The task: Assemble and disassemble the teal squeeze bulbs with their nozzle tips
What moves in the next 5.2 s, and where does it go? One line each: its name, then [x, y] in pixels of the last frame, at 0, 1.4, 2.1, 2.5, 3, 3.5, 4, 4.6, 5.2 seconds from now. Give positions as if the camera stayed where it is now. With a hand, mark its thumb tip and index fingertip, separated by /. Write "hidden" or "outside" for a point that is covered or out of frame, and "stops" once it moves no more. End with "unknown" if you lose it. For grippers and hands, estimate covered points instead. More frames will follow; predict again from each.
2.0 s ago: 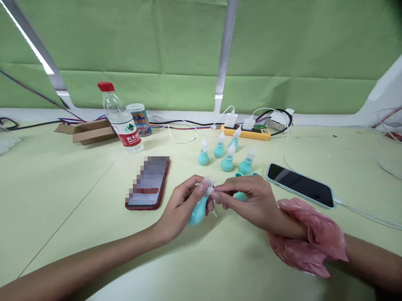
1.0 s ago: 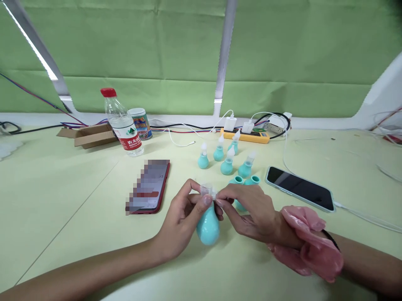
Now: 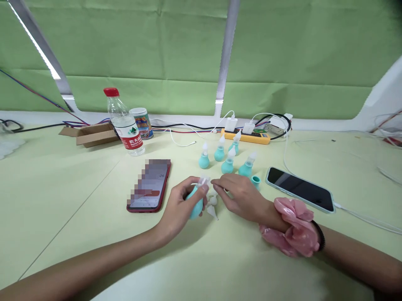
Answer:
teal squeeze bulb: [195, 203] [190, 173] [194, 171] stops
teal squeeze bulb: [228, 166] [228, 166] [223, 160] [201, 161] [200, 212] [189, 221] [186, 216] [196, 216] [195, 215]
white nozzle tip: [232, 153] [232, 153] [230, 143] [223, 142] [220, 195] [215, 209] [204, 194] hidden hidden
clear plastic connector: hidden hidden hidden [211, 164] [209, 214] [203, 220] [192, 198] [196, 201] [196, 200]
left hand: [210, 188]/[210, 189] [200, 165]/[196, 169] [199, 170]/[203, 160] [221, 170]/[225, 162] [220, 218]/[218, 218] [211, 225]/[206, 222] [192, 197]/[200, 202] [196, 206]/[202, 204] [195, 203]/[202, 198]
right hand: [217, 187]/[216, 194] [221, 194]/[224, 187] [226, 150]/[231, 149] [216, 159]/[228, 164] [209, 208]/[224, 207] [210, 213]/[220, 220] [211, 206]/[201, 203] [204, 207]/[198, 201] [206, 204]/[200, 205]

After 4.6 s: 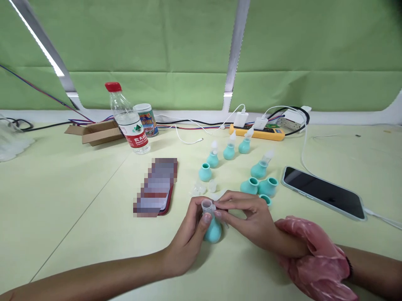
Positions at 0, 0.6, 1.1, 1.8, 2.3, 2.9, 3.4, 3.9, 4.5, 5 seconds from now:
teal squeeze bulb: [212, 230] [210, 228] [211, 231] [199, 225] [207, 231] [215, 243] [214, 252] [209, 221] [230, 203] [228, 177]
clear plastic connector: [208, 207] [208, 205] [210, 210] [206, 205] [222, 224] [227, 221] [231, 218] hidden hidden hidden
left hand: [209, 214]/[215, 210] [207, 210]/[215, 204] [210, 217]/[215, 210] [215, 210]/[211, 206] [225, 233]/[227, 223] [230, 252]/[227, 251] [229, 266]/[227, 265] [218, 226]/[213, 207] [218, 233]/[216, 209] [214, 235]/[224, 242]
right hand: [217, 214]/[211, 208] [221, 212]/[214, 213] [223, 216]/[220, 218] [227, 202]/[222, 206] [217, 225]/[227, 224] [224, 232]/[239, 244] [227, 197]/[244, 216] [221, 210]/[214, 198] [231, 199]/[234, 195] [225, 171]/[230, 166]

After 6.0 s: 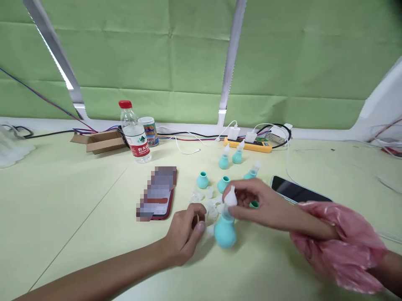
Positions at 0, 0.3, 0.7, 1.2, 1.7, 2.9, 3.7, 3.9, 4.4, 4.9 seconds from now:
teal squeeze bulb: [225, 232] [207, 237] [206, 240] [206, 230] [209, 233] [216, 230] [209, 227] [207, 229] [203, 228] [202, 228]
white nozzle tip: [231, 198] [224, 221] [228, 219] [218, 201] hidden hidden hidden hidden hidden hidden
clear plastic connector: [227, 213] [215, 229] [219, 231] [204, 210] [205, 211] [206, 217] [202, 208] [204, 211] [207, 214] [213, 216]
left hand: [204, 224]/[208, 218] [218, 247]/[222, 222] [216, 244]/[220, 233] [213, 217]/[205, 207] [217, 224]/[210, 212] [211, 227]/[213, 219] [209, 220]/[209, 213] [211, 220]/[211, 216] [214, 220]/[213, 219] [217, 229]/[215, 224]
right hand: [228, 210]/[229, 209] [222, 233]/[219, 226] [221, 208]/[235, 226] [220, 207]/[216, 201] [214, 218]/[209, 212] [216, 216]/[211, 217] [228, 199]/[226, 202] [226, 200]/[226, 206] [224, 207]/[223, 212] [220, 213]/[214, 207]

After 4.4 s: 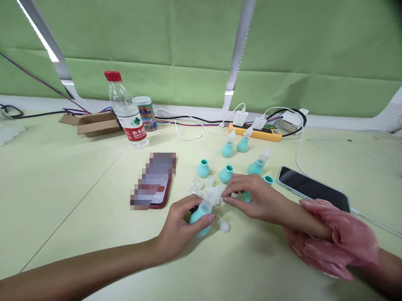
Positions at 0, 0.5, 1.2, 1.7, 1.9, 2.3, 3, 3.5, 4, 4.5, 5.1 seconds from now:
teal squeeze bulb: [200, 222] [200, 222] [202, 224] [205, 230] [207, 220] [205, 216] [214, 217] [234, 163] stops
teal squeeze bulb: [255, 168] [255, 168] [255, 168] [255, 168] [255, 168] [255, 168] [255, 168] [255, 168] [256, 170] [204, 242] [193, 221]
white nozzle tip: [266, 155] [266, 155] [266, 155] [266, 155] [266, 155] [266, 155] [266, 155] [265, 156] [265, 157] [237, 222] [226, 200]
clear plastic connector: [205, 207] [213, 210] [217, 213] [230, 187] [231, 174] hidden hidden hidden hidden hidden hidden
clear plastic connector: hidden hidden hidden hidden hidden hidden hidden hidden hidden [222, 227] [213, 208]
white nozzle tip: [224, 226] [224, 226] [224, 226] [224, 226] [224, 226] [224, 226] [224, 227] [223, 227] [219, 213] hidden hidden
left hand: [213, 214]/[212, 212] [216, 225]/[215, 218] [220, 230]/[218, 227] [222, 244]/[222, 225] [219, 230]/[221, 212] [214, 221]/[219, 200] [216, 231]/[210, 208] [214, 245]/[229, 240] [210, 235]/[226, 224] [217, 261]/[221, 208] [211, 223]/[214, 202]
right hand: [226, 200]/[224, 205] [221, 209]/[214, 200] [211, 219]/[209, 220] [224, 191]/[220, 187] [230, 181]/[221, 172] [221, 200]/[215, 184] [220, 213]/[222, 216] [236, 161]/[238, 161] [257, 160]/[257, 157] [222, 241]/[223, 225] [221, 206]/[211, 201]

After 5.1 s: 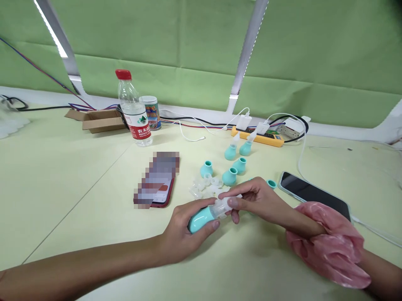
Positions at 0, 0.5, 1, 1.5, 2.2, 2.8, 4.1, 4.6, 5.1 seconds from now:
teal squeeze bulb: [201, 220] [199, 214] [199, 212] [209, 227] [206, 233] [207, 230] stops
white nozzle tip: [232, 201] [244, 186] [231, 203] hidden hidden hidden hidden hidden hidden
clear plastic connector: [219, 208] [216, 200] [205, 196] [210, 200] [213, 204] [209, 200] stops
left hand: [216, 223]/[220, 202] [212, 212]/[215, 198] [209, 198]/[210, 205] [211, 203]/[221, 217] [213, 205]/[216, 219] [211, 204]/[213, 214] stops
right hand: [227, 207]/[217, 202] [237, 188]/[235, 194] [235, 196]/[229, 201] [220, 209]/[218, 203] [220, 213]/[217, 207] [219, 204]/[214, 205] [222, 209]/[219, 212] [222, 209]/[217, 208] [220, 207]/[214, 209]

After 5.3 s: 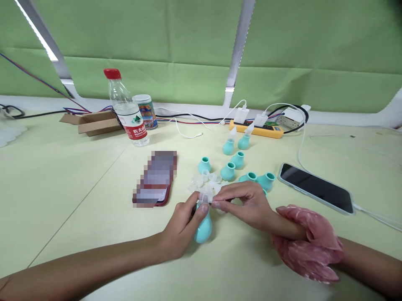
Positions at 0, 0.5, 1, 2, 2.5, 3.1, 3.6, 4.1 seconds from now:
teal squeeze bulb: [202, 227] [203, 226] [200, 221] [216, 249] [215, 219] [221, 216] [260, 155] [253, 164]
clear plastic connector: [204, 198] [203, 198] [210, 199] [236, 197] hidden hidden hidden hidden
left hand: [206, 204]/[209, 212] [204, 202]/[208, 210] [212, 206]/[208, 207] [231, 273]/[224, 246] [222, 232]/[215, 214] [219, 236]/[216, 201] [215, 233]/[230, 222] [215, 234]/[229, 224]
right hand: [214, 204]/[212, 207] [219, 199]/[219, 203] [227, 187]/[225, 192] [225, 184]/[242, 200] [219, 198]/[222, 186] [226, 221]/[222, 213] [259, 146]/[267, 153] [251, 131]/[258, 117]

